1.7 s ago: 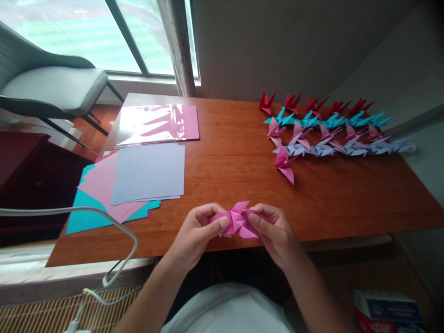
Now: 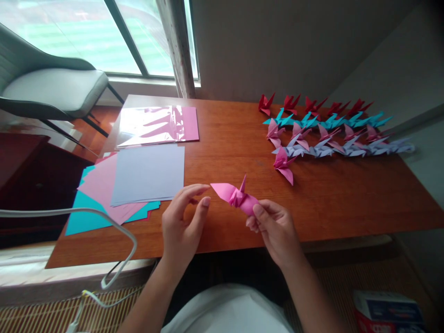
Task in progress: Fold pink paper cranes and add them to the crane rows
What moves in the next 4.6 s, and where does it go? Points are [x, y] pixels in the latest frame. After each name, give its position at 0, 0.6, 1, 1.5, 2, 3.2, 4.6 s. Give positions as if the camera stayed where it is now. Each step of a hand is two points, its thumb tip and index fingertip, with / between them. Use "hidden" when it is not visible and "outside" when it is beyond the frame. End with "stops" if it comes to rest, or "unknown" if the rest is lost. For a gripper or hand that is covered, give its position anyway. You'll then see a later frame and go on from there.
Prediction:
pink paper crane: [238, 198] [229, 211] [237, 222] [240, 231] [238, 220] [237, 203] [243, 216]
left hand: [211, 199]/[211, 190] [223, 200]/[224, 205] [233, 208]/[232, 215] [241, 214]/[238, 217] [236, 212]/[240, 213] [236, 218]/[245, 212] [242, 216]/[246, 214]
right hand: [254, 206]/[250, 213] [247, 215]/[236, 228] [253, 204]/[248, 204] [256, 210]/[251, 214] [258, 212]/[254, 211] [250, 218]/[245, 215] [252, 217]/[248, 216]

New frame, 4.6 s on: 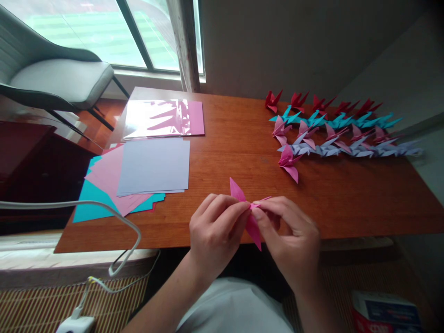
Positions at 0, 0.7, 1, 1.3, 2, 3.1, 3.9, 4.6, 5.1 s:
pink paper crane: [248, 210] [242, 199] [241, 199] [243, 198] [244, 198] [247, 202] [251, 210] [250, 211] [251, 218]
right hand: [257, 211]/[253, 210] [258, 209]/[256, 208] [259, 209]/[259, 210] [262, 207]/[261, 209] [265, 213]/[263, 213] [259, 207]/[256, 207] [260, 209]/[257, 207] [260, 211]/[256, 209] [262, 212]/[255, 210]

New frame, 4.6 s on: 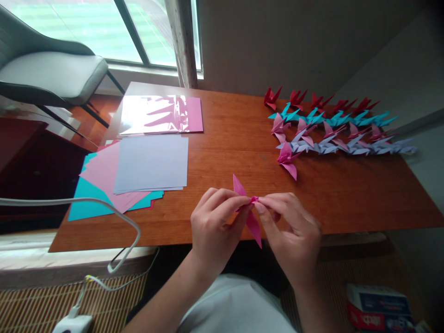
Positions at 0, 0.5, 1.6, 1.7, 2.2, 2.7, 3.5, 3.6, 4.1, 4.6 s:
pink paper crane: [250, 208] [250, 215] [251, 220] [251, 220] [260, 224] [258, 224] [261, 234] [260, 236] [265, 244] [267, 245]
left hand: [251, 204]/[253, 205] [251, 207]/[252, 208] [252, 210]/[255, 211] [251, 210]/[256, 211] [257, 212]/[258, 214] [253, 212]/[257, 210] [253, 231]/[246, 243] [256, 237]/[246, 248] [247, 235]/[246, 249] [243, 234]/[247, 241]
right hand: [259, 208]/[255, 206] [261, 208]/[254, 207] [260, 212]/[254, 213] [260, 212]/[254, 213] [259, 207]/[257, 210] [256, 211]/[257, 206] [256, 227]/[257, 236] [255, 228]/[255, 237] [255, 237]/[259, 246] [255, 237]/[261, 244]

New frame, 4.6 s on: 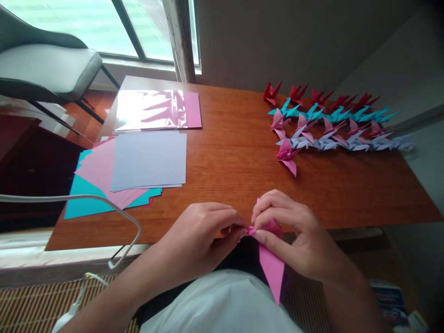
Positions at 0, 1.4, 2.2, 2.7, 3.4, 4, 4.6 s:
left hand: [243, 231]/[247, 237] [247, 231]/[247, 240] [261, 228]/[255, 239] [263, 243]/[254, 241] [257, 236]/[252, 245] [254, 232]/[253, 242] [256, 233]/[254, 240]

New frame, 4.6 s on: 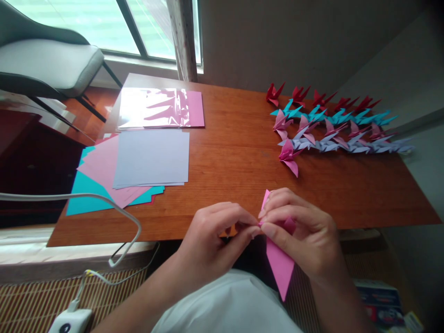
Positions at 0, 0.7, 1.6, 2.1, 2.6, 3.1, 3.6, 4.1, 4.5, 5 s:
pink paper crane: [277, 241] [276, 235] [269, 228] [261, 225] [261, 225] [261, 224] [270, 221] [270, 219] [268, 221] [263, 223]
left hand: [259, 231]/[257, 239] [263, 219]/[259, 228] [253, 217]/[252, 227] [253, 217]/[254, 217] [252, 212]/[251, 220] [252, 211]/[251, 221] [250, 212]/[251, 221] [251, 207]/[248, 216] [261, 208]/[250, 219] [256, 211]/[255, 214]
right hand: [264, 225]/[264, 233] [265, 213]/[265, 223] [261, 212]/[261, 221] [259, 213]/[259, 221] [258, 212]/[259, 222] [258, 211]/[259, 218] [266, 206]/[267, 216] [268, 204]/[268, 214] [265, 207]/[264, 217] [261, 209]/[261, 217]

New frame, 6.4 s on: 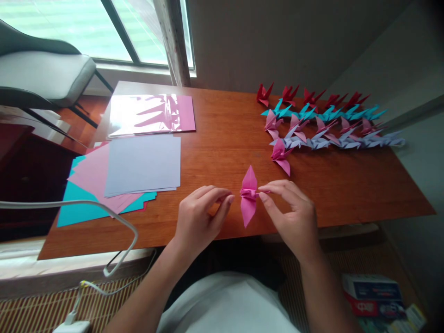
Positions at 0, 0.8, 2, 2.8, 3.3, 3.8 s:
pink paper crane: [249, 194] [260, 193] [308, 160] stops
right hand: [263, 194]/[258, 194] [276, 197]/[272, 196] [326, 156]/[325, 156] [316, 160]/[317, 153] [316, 156]/[316, 152] [319, 155]/[317, 153]

